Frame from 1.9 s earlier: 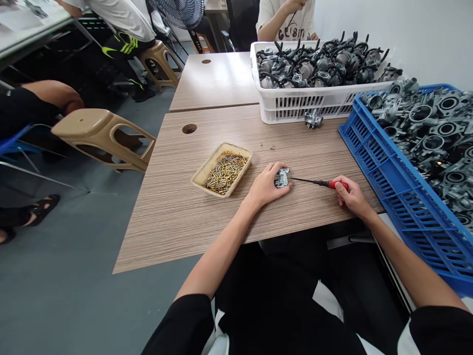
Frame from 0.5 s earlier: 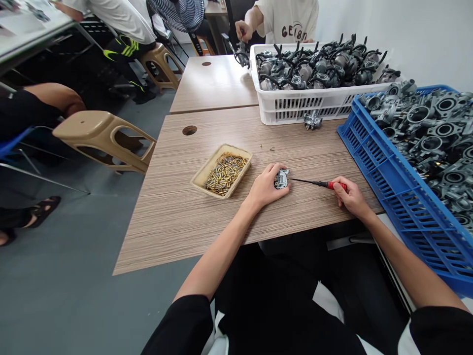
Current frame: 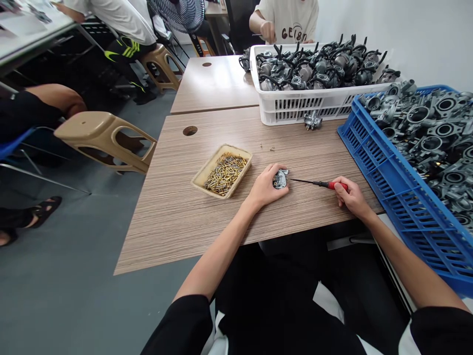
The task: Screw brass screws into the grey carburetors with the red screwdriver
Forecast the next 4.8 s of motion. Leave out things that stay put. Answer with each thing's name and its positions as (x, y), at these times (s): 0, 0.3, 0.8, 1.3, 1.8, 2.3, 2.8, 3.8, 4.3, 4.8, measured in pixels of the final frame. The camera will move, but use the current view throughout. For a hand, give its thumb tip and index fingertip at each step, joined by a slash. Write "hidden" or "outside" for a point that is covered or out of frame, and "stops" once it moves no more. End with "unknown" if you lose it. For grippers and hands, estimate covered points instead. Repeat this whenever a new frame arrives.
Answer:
right hand: (334, 183)/(332, 189) (335, 185)/(332, 189) (334, 185)/(332, 190) (331, 187)/(330, 190) (331, 185)/(331, 193) (331, 188)/(331, 189) (332, 185)/(331, 193) (330, 187)/(333, 192) (329, 188)/(333, 191) (328, 191)/(332, 191)

